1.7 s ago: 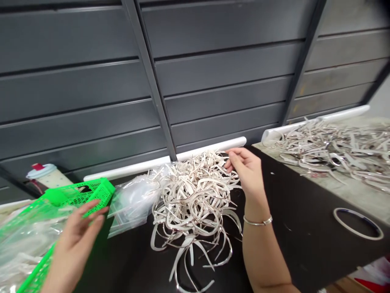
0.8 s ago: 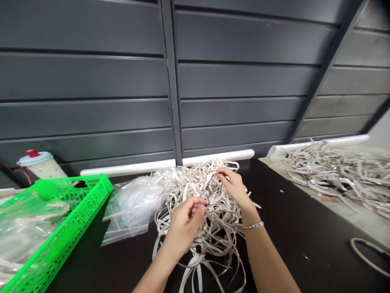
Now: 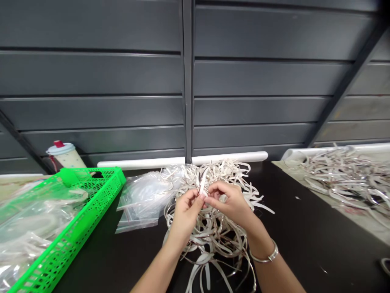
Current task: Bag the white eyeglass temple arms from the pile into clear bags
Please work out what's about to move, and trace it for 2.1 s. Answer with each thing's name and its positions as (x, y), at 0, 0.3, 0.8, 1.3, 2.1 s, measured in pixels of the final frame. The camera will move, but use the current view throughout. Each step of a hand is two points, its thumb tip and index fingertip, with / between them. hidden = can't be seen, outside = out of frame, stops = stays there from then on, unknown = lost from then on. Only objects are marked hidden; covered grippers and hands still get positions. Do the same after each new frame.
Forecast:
bunch of white eyeglass temple arms: (204, 181) (209, 161) (206, 160) (185, 173) (171, 245)
left hand: (206, 193)/(206, 201) (193, 188)/(196, 193) (188, 186)/(191, 191) (188, 187)/(190, 189) (174, 239)/(173, 239)
right hand: (206, 195)/(209, 196) (232, 176)/(233, 178) (239, 173)/(237, 172) (217, 215)/(215, 223) outside

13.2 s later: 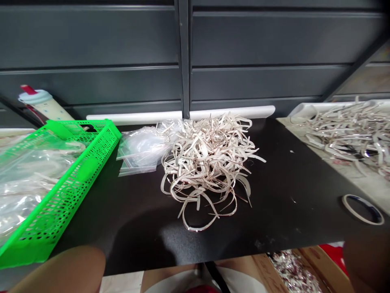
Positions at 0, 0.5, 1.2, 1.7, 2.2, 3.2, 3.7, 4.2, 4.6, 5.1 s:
bunch of white eyeglass temple arms: hidden hidden (172, 192) (158, 187) (140, 184) (137, 171) (150, 165) (134, 165) (142, 166) (153, 178)
white eyeglass temple arm: (193, 229) (193, 229) (193, 229) (193, 229) (193, 229) (193, 229) (193, 229) (193, 229) (186, 239) (160, 188)

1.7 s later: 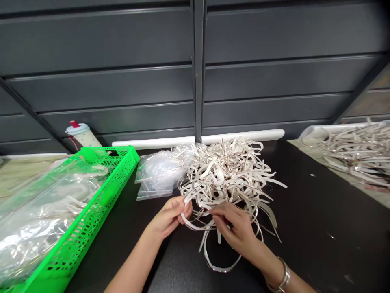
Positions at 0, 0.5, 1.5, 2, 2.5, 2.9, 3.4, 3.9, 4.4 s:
bunch of white eyeglass temple arms: (185, 213) (163, 209) (160, 195) (175, 190) (160, 190) (165, 190) (177, 203) (177, 195) (176, 195)
white eyeglass temple arm: (214, 268) (214, 268) (214, 268) (214, 268) (214, 268) (211, 279) (184, 214) hidden hidden
left hand: (186, 202)/(182, 213) (165, 195)/(161, 200) (161, 190)/(163, 192) (173, 206)/(176, 204) (159, 189)/(163, 189) (163, 190)/(168, 188) (171, 193)/(185, 195) (178, 198)/(180, 198) (177, 195)/(175, 201)
right hand: (217, 216)/(210, 215) (208, 224)/(204, 226) unknown

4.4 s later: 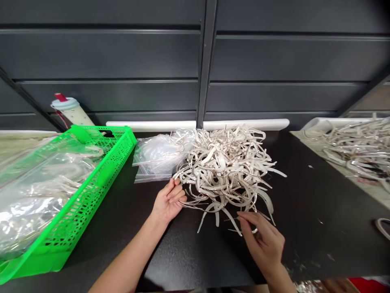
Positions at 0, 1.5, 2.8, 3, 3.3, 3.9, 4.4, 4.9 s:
bunch of white eyeglass temple arms: (176, 179) (173, 173) (188, 184) (192, 182) (200, 186) (179, 180) (189, 194) (220, 174)
white eyeglass temple arm: (230, 217) hidden (233, 206) (210, 210) (201, 192) hidden hidden hidden
white eyeglass temple arm: hidden hidden hidden hidden hidden (220, 215) (201, 220) (230, 181)
left hand: (177, 179)/(175, 185) (171, 177)/(171, 180) (189, 189)/(193, 185) (193, 191)/(196, 189) (196, 197)/(202, 193) (180, 186)/(181, 182) (187, 192)/(195, 198) (217, 194)/(218, 198)
right hand: (243, 220)/(238, 218) (233, 230)/(230, 232) (237, 224)/(235, 225) (218, 220)/(214, 222) (200, 203)/(198, 210) (225, 224)/(218, 217) (211, 222)/(204, 223) (231, 201)/(220, 188)

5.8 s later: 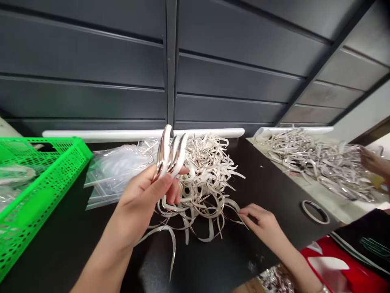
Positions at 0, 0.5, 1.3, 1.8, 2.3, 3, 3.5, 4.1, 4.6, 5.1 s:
bunch of white eyeglass temple arms: (171, 155) (168, 165) (173, 167) (184, 168) (183, 167) (192, 168) (195, 172) (197, 174) (191, 168) (185, 167)
white eyeglass temple arm: (233, 204) (236, 198) (246, 191) (198, 230) (197, 174) (209, 170) (208, 168) (210, 173) hidden hidden
left hand: (170, 175)/(181, 175) (164, 189)/(182, 188) (172, 191)/(191, 191) (180, 181)/(181, 207) (187, 189)/(187, 196) (195, 189)/(198, 195) (192, 193)/(192, 201) (201, 192)/(201, 202) (197, 185)/(198, 191) (189, 183)/(178, 199)
right hand: (241, 213)/(239, 217) (245, 200)/(243, 199) (249, 203)/(246, 203) (219, 219)/(206, 221) (212, 170)/(209, 173) (194, 175)/(168, 173) (201, 163)/(172, 175) (192, 168)/(171, 169) (190, 180)/(178, 184) (188, 179)/(183, 185)

